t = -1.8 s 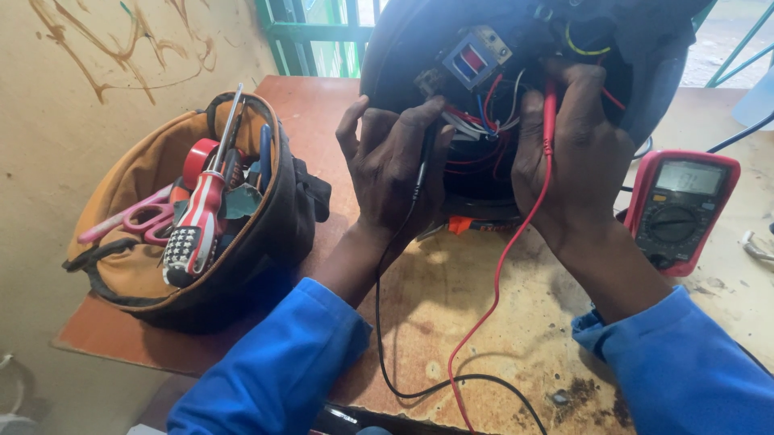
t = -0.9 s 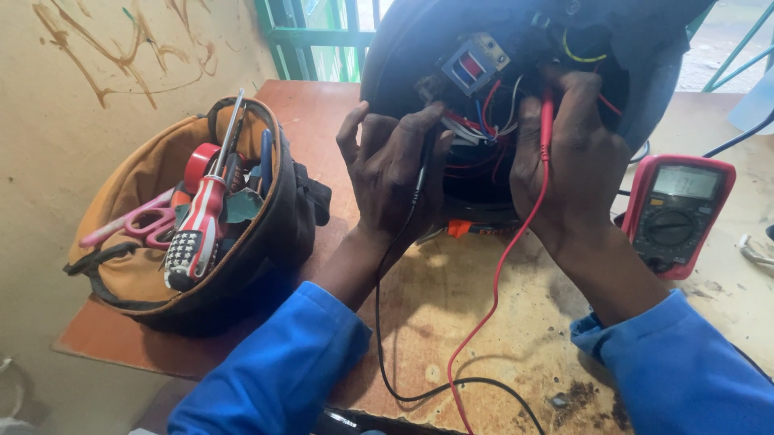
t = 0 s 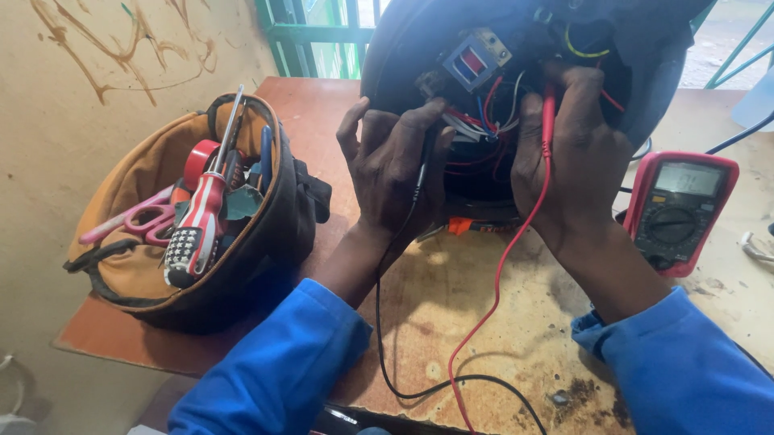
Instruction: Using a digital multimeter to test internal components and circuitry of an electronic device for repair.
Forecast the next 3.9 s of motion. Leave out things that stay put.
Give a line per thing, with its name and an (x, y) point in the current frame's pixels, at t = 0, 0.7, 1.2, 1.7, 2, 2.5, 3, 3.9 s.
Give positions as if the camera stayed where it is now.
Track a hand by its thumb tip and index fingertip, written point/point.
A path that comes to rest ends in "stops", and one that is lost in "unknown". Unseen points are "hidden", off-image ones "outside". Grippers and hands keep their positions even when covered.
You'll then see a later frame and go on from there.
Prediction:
right hand: (536, 96)/(556, 81) (536, 96)/(556, 87) (535, 95)/(556, 84) (536, 96)/(559, 85) (538, 98)/(559, 88) (536, 92)/(591, 50) (537, 95)/(559, 72) (537, 95)/(556, 77)

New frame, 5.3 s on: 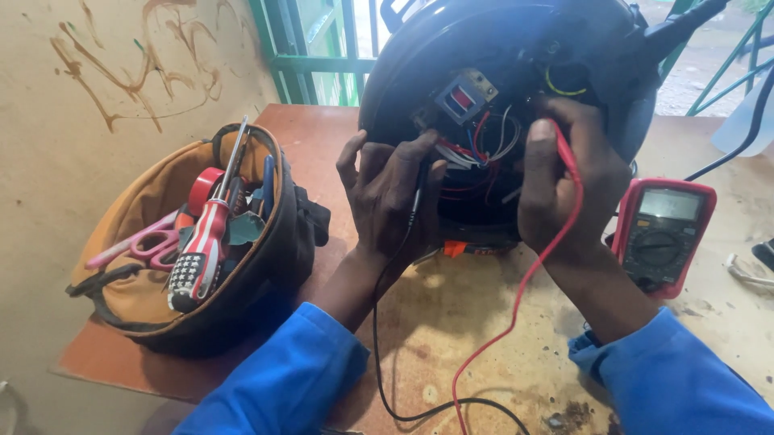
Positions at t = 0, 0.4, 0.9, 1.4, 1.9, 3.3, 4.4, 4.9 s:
red multimeter probe: (564, 149) (517, 169) (509, 163) (524, 149) (534, 152) (546, 133) (557, 128) (560, 127)
black multimeter probe: (418, 193) (418, 191) (416, 190) (411, 183) (404, 179) (408, 173) (405, 172) (428, 154)
left hand: (435, 161)/(435, 140) (433, 161)/(436, 141) (433, 159)/(433, 138) (431, 155)/(433, 134) (425, 162)/(429, 132) (431, 148)/(429, 113) (427, 142)/(432, 116) (456, 120)/(458, 79)
right hand: (547, 123)/(542, 108) (504, 158)/(500, 140) (483, 149)/(490, 133) (506, 140)/(488, 127) (517, 140)/(512, 141) (527, 126)/(521, 109) (539, 119)/(517, 104) (545, 118)/(520, 101)

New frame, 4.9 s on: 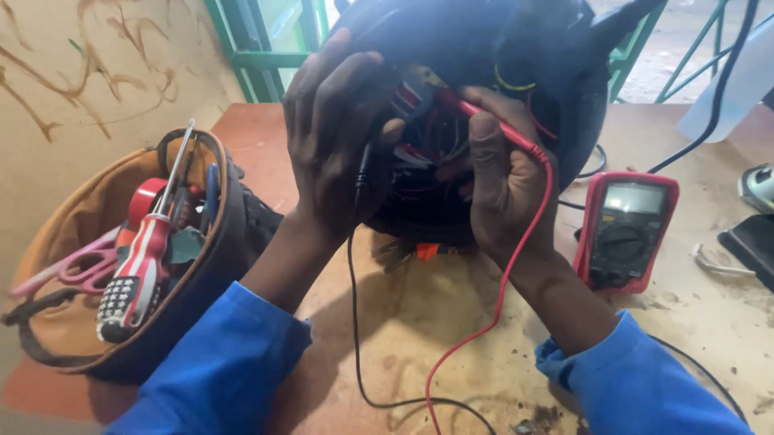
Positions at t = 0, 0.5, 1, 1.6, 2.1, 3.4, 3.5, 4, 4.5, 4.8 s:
red multimeter probe: (504, 128) (480, 138) (471, 138) (469, 141) stops
black multimeter probe: (365, 163) (350, 164) stops
left hand: (390, 126)/(393, 80) (373, 129)/(380, 91) (367, 129)/(376, 100) stops
right hand: (484, 121)/(465, 100) (460, 131)/(451, 97) (454, 137)/(449, 99) (451, 139)/(446, 102) stops

